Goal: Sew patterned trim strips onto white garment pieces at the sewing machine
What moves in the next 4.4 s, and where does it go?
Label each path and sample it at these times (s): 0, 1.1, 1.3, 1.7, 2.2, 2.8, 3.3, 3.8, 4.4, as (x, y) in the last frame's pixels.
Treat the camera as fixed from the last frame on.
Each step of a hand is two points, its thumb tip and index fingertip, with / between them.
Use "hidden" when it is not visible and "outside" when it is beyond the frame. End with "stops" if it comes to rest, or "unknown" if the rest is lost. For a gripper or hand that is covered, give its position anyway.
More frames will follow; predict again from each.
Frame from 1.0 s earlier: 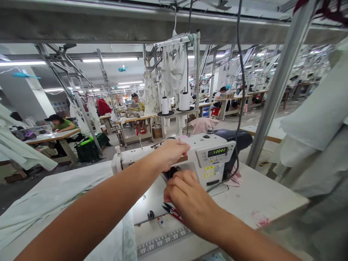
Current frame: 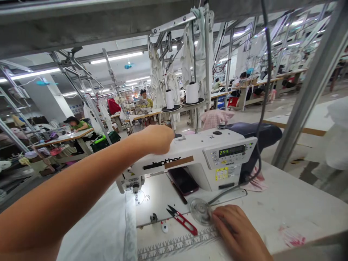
bobbin of white thread: (165, 228) (165, 228) (165, 228) (165, 228) (165, 228) (165, 228) (144, 243) outside outside
metal bobbin case: (154, 218) (154, 218) (154, 218) (154, 218) (154, 218) (154, 218) (152, 220) (120, 251) hidden
left hand: (163, 143)/(163, 145) (160, 143)/(161, 146) (157, 141)/(159, 144) (156, 141)/(158, 144) (160, 139)/(161, 142) (165, 152)/(170, 151) (149, 224)/(156, 206) outside/(118, 228) outside
right hand: (213, 217)/(211, 215) (214, 217)/(212, 217) (212, 217)/(209, 217) (212, 217)/(211, 217) (213, 217)/(211, 216) (208, 217)/(206, 215) (163, 226)/(158, 223) outside outside

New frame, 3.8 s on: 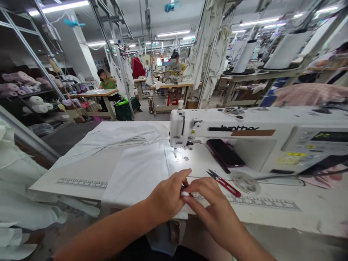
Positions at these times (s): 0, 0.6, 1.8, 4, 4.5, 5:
white garment piece with patterned trim: (139, 168) (139, 168) (139, 168) (139, 168) (136, 165) (135, 177)
bobbin of white thread: (185, 194) (170, 205) (163, 240) hidden hidden hidden
metal bobbin case: (182, 187) hidden (158, 237) hidden hidden hidden
left hand: (187, 195)/(189, 171) (164, 212)/(171, 209) (158, 245)/(162, 231) unknown
right hand: (186, 198)/(185, 198) (164, 205)/(165, 204) (158, 236)/(165, 219) (177, 186)/(175, 177) (150, 213)/(148, 194) (174, 221)/(166, 206)

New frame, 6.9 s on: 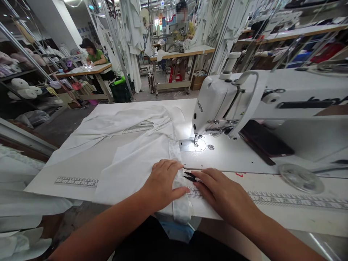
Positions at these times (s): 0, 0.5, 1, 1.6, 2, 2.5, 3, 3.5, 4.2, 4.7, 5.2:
red thread snips: (195, 178) (194, 177) (193, 183) (225, 176) (185, 182) (175, 186) (170, 188) (170, 188) (191, 192) (175, 187) (175, 186)
white garment piece with patterned trim: (139, 165) (140, 164) (139, 164) (137, 165) (139, 165) (137, 164) (138, 163) (138, 162) (138, 159) stops
left hand: (188, 191)/(184, 168) (188, 190)/(183, 166) (183, 187)/(181, 163) (188, 200)/(180, 190) (163, 183)/(161, 179) (165, 186)/(159, 175) (167, 188)/(159, 174) (166, 189)/(159, 172) (159, 179)/(153, 167) stops
right hand: (199, 180)/(191, 172) (198, 179)/(190, 173) (193, 184)/(188, 186) (215, 173)/(211, 174) (175, 183)/(170, 163) (171, 184)/(166, 165) (173, 188)/(163, 169) (175, 189)/(167, 176) (186, 191)/(182, 180) (173, 187)/(171, 184) (173, 186)/(170, 182)

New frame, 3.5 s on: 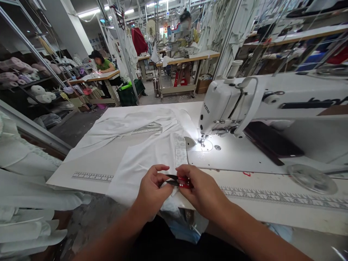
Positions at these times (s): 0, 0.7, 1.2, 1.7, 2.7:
red thread snips: (181, 181) (200, 184) (185, 180) (185, 179) (265, 164)
left hand: (176, 184)/(168, 169) (170, 174)/(163, 164) (170, 176)/(163, 165) (170, 176)/(164, 164) (194, 193)/(204, 189)
right hand: (184, 183)/(177, 172) (195, 186)/(191, 176) (183, 182)/(180, 179) (183, 181)/(179, 178) (263, 163)/(258, 158)

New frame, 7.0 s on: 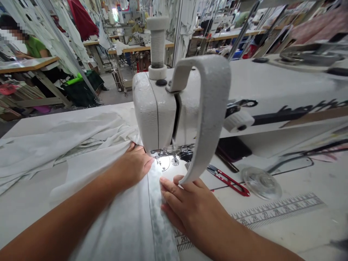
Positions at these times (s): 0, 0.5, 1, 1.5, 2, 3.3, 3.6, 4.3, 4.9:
white garment piece with patterned trim: (125, 207) (123, 211) (105, 217) outside outside (117, 260) outside (117, 236) (105, 248)
left hand: (152, 160)/(145, 169) (152, 159)/(147, 166) outside/(157, 255) outside (149, 204)/(151, 206) (155, 189)/(160, 175) (157, 193)/(160, 181) (150, 174)/(154, 169) (187, 255)/(172, 201)
right hand: (164, 198)/(160, 193) (165, 200)/(160, 195) outside outside outside unknown

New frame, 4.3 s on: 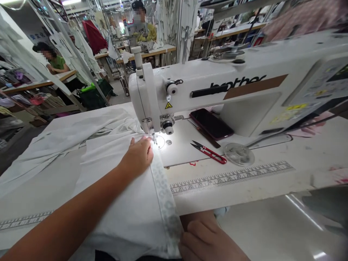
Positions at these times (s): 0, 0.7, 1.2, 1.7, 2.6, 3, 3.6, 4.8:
white garment piece with patterned trim: (125, 188) (117, 187) (116, 180) (116, 171) (116, 149) (116, 143) (115, 143) (100, 152)
left hand: (149, 150)/(152, 147) (172, 197)/(164, 165) (160, 184)/(161, 176) (157, 183)/(159, 174) (151, 155)/(156, 157) (148, 143)/(152, 144) (148, 143)/(150, 147) (133, 158)/(140, 152)

